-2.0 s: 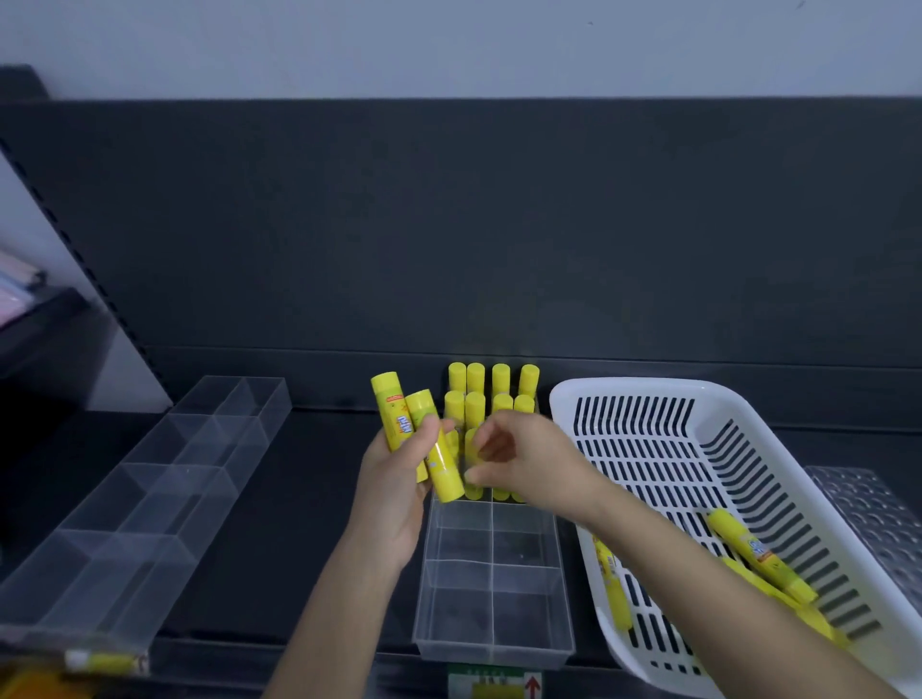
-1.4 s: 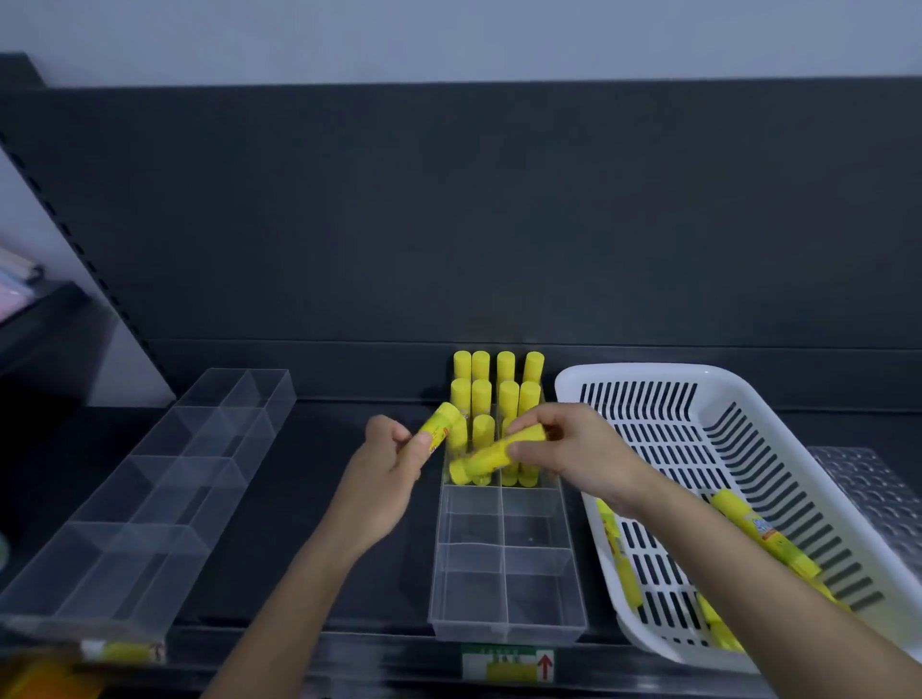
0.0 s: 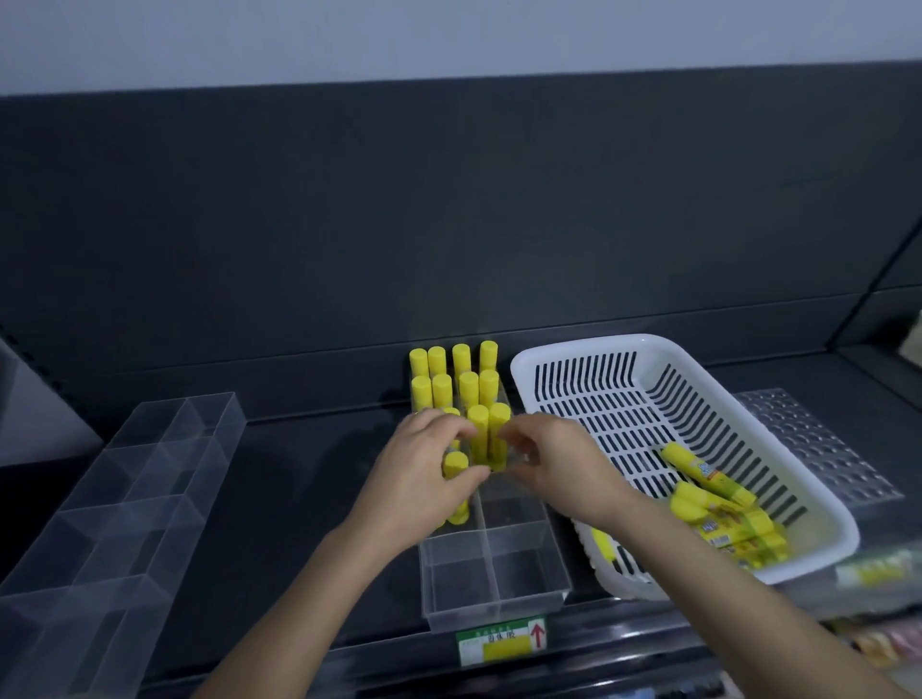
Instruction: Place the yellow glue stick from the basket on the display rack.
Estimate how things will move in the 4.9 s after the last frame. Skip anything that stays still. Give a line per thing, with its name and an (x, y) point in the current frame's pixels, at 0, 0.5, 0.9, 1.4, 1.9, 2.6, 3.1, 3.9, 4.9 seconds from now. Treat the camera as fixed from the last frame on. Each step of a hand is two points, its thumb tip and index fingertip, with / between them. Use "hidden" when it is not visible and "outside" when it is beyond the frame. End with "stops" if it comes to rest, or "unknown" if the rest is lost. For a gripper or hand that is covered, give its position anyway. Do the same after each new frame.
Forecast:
yellow glue stick: (604, 543) (604, 543) (617, 503) (631, 458) (606, 438) (481, 412) (493, 447) (566, 468) (612, 465)
yellow glue stick: hidden hidden hidden hidden (643, 459) (499, 456) (493, 490) hidden (488, 477)
yellow glue stick: (706, 474) (706, 474) (711, 467) (705, 450) (715, 431) (591, 443) (533, 484) hidden (531, 459)
left hand: (488, 465)/(480, 428) (636, 482)/(625, 451) (594, 492)/(605, 466) (628, 449)/(625, 452) (631, 404)/(604, 403) (505, 435)/(493, 406) (495, 466)/(485, 432) (573, 422)/(571, 404) (608, 427)/(614, 429)
right hand: (508, 463)/(500, 439) (681, 466)/(665, 438) (692, 497)/(665, 458) (673, 475)/(672, 457) (634, 440)/(624, 439) (535, 415)/(536, 420) (522, 474)/(512, 464) (655, 506)/(631, 473) (659, 425)/(641, 422)

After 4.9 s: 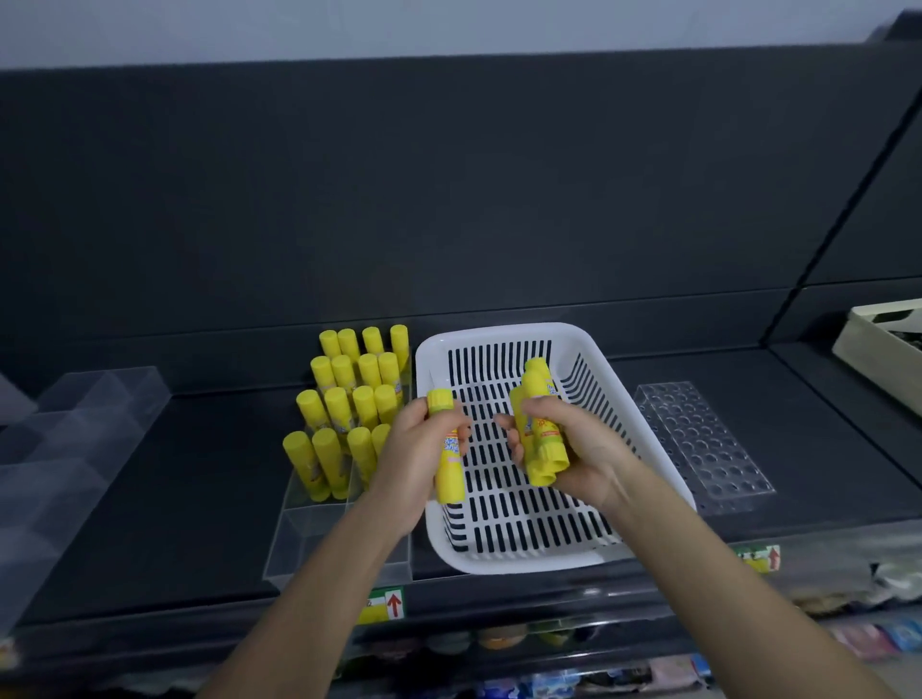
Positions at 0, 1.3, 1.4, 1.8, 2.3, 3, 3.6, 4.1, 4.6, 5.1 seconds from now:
yellow glue stick: (447, 447) (282, 522) (288, 523) (293, 531) stops
yellow glue stick: (524, 428) (346, 474) (345, 479) (338, 495) (342, 488) (314, 518) (322, 531) stops
yellow glue stick: (546, 425) (365, 486) (366, 493) (363, 508) (376, 484) (374, 482) (355, 498) (356, 494) (355, 516) (358, 516)
yellow glue stick: (542, 396) (370, 442) (368, 450) (363, 462) (382, 446) (393, 456) (370, 466) (415, 448) (377, 501) (387, 513)
left hand: (465, 411)/(469, 414) (288, 525)/(292, 500) (285, 524)/(300, 493) (285, 478)/(290, 440) (324, 447)/(330, 437) (309, 500)/(317, 470) (354, 453)/(359, 417) (355, 479)/(359, 443) (365, 507)/(358, 479) (362, 512)/(364, 471)
right hand: (512, 411)/(507, 408) (315, 473)/(334, 449) (317, 480)/(333, 457) (313, 495)/(326, 475) (340, 472)/(331, 461) (358, 464)/(353, 460) (334, 483)/(335, 477) (408, 432)/(401, 456) (378, 499)/(373, 472) (380, 510)/(382, 463)

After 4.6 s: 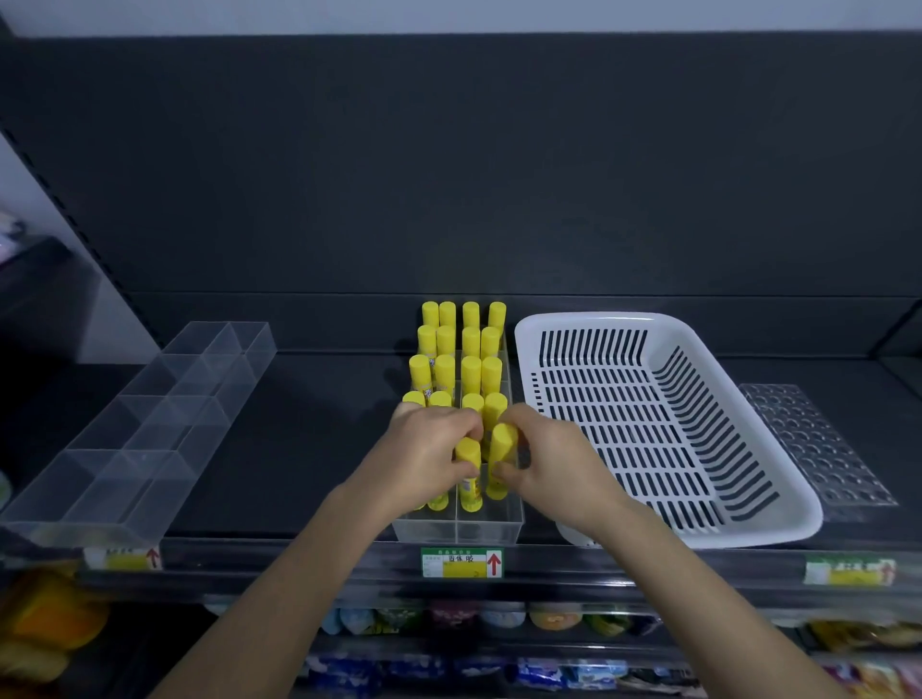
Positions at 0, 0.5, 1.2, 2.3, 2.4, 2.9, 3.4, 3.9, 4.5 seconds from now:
large white slotted basket: (645, 424) (645, 424) (645, 424) (663, 431) (666, 432) (689, 421) (851, 454) outside outside
left hand: (482, 466)/(477, 440) (480, 470)/(481, 433) (500, 407)/(494, 380) (595, 402)/(576, 383) (587, 403)/(568, 382) (570, 383)/(574, 361) (701, 388)/(714, 366) outside outside
right hand: (498, 460)/(495, 434) (496, 472)/(497, 429) (519, 431)/(523, 394) (753, 411)/(747, 402) (755, 413)/(751, 402) (796, 399)/(791, 389) outside outside outside

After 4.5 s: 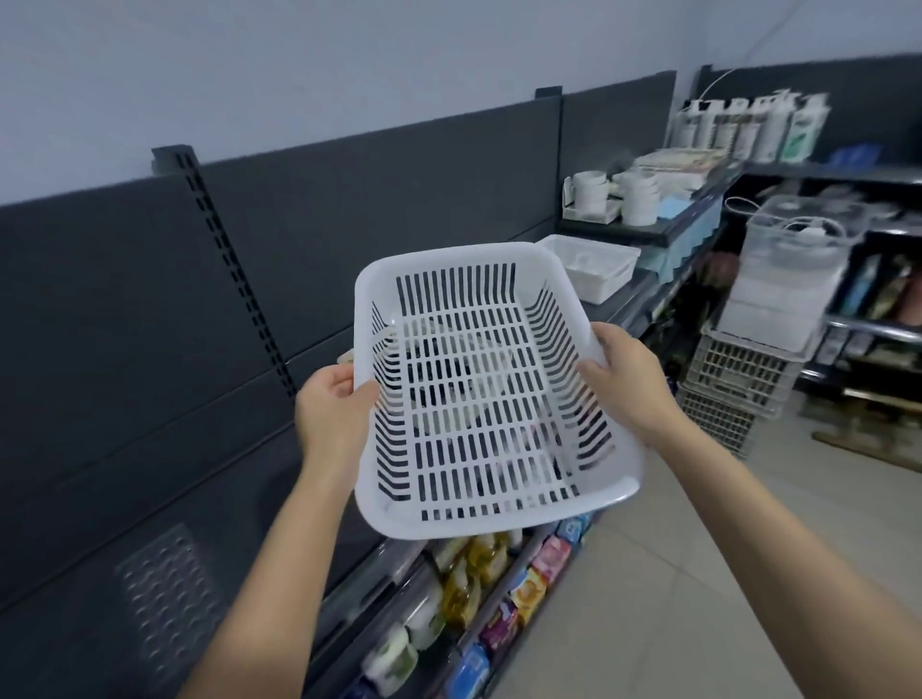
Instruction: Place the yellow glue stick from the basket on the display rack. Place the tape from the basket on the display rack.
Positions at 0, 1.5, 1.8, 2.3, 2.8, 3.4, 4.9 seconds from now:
large white slotted basket: (477, 391) (548, 285) (539, 298) stops
small white basket with handle slots: (591, 267) (591, 267) (591, 267) (591, 267) (591, 267) (583, 266) (585, 227)
left hand: (374, 390)/(370, 369) (496, 302)/(491, 297) (491, 315)/(491, 321) (491, 306)/(467, 296) (544, 255)/(524, 245) (568, 254)/(543, 262) (573, 231)/(563, 224)
right hand: (584, 358)/(572, 340) (578, 264)/(563, 258) (565, 278)/(550, 272) (558, 276)/(551, 278) (585, 245)/(576, 241) (598, 237)/(589, 232) (602, 213)/(598, 203)

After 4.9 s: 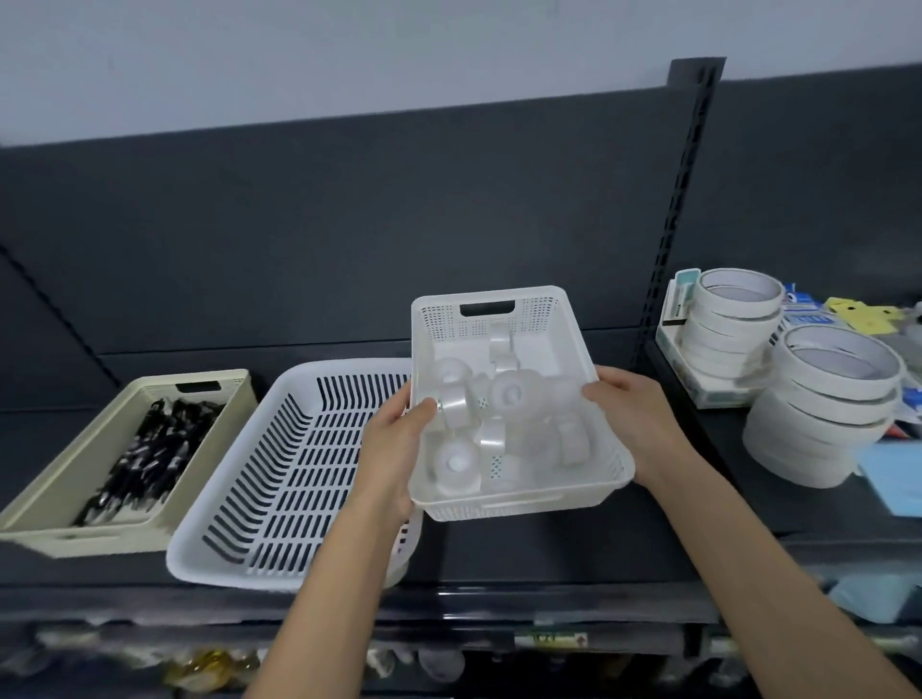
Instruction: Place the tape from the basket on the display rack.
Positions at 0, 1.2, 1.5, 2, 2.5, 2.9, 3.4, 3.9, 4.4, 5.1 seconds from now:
small white basket with handle slots: (511, 406) outside outside outside outside outside outside outside outside outside
left hand: (438, 405)/(444, 379) outside outside outside outside outside outside outside outside outside
right hand: (586, 398)/(560, 377) (19, 532)/outside outside outside outside outside outside outside outside outside

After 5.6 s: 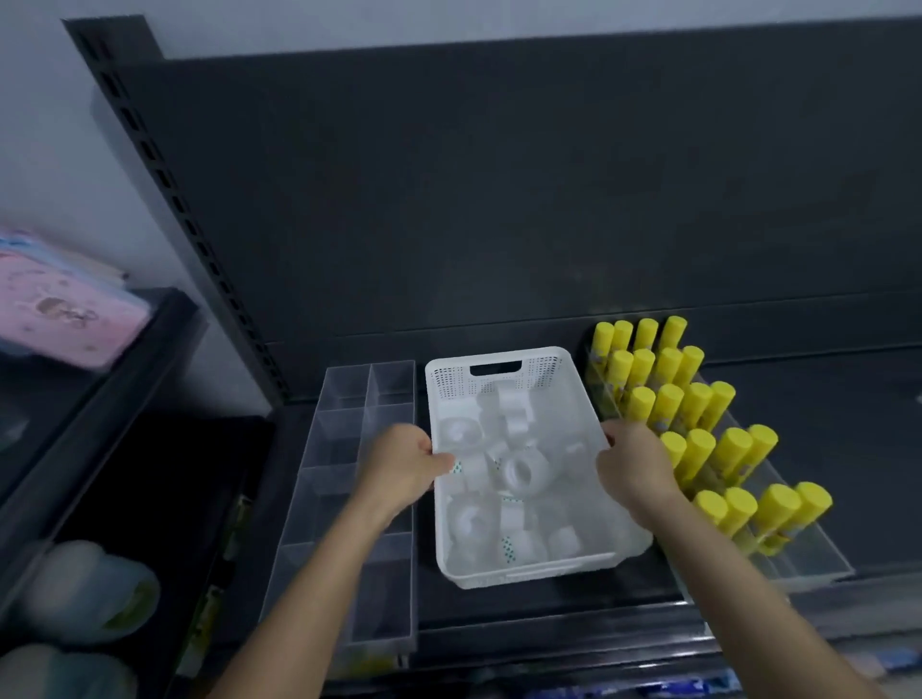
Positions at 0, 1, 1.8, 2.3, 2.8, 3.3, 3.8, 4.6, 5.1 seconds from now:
clear tape roll with green dots: hidden (457, 471) (439, 413) (326, 382) (335, 395) (327, 401) (331, 409) stops
clear tape roll: hidden hidden (469, 415) (365, 376) (352, 394) (348, 396) (354, 391) stops
clear tape roll: hidden hidden hidden hidden hidden hidden hidden (505, 441) (432, 400)
clear tape roll: hidden hidden hidden hidden hidden hidden hidden (537, 444) (472, 402)
left hand: (445, 460)/(428, 470) (426, 440)/(415, 399) (449, 431)/(453, 390) (336, 398)/(336, 365) (340, 409)/(342, 377) (338, 400)/(347, 369) (439, 424)/(451, 394) (524, 458)/(515, 437) (436, 417)/(440, 378)
right hand: (608, 457)/(586, 456) (478, 478)/(461, 433) (462, 432)/(462, 383) (362, 383)/(363, 359) (342, 402)/(352, 397) (359, 391)/(359, 365) (524, 408)/(525, 386) (529, 456)/(540, 436) (461, 409)/(466, 367)

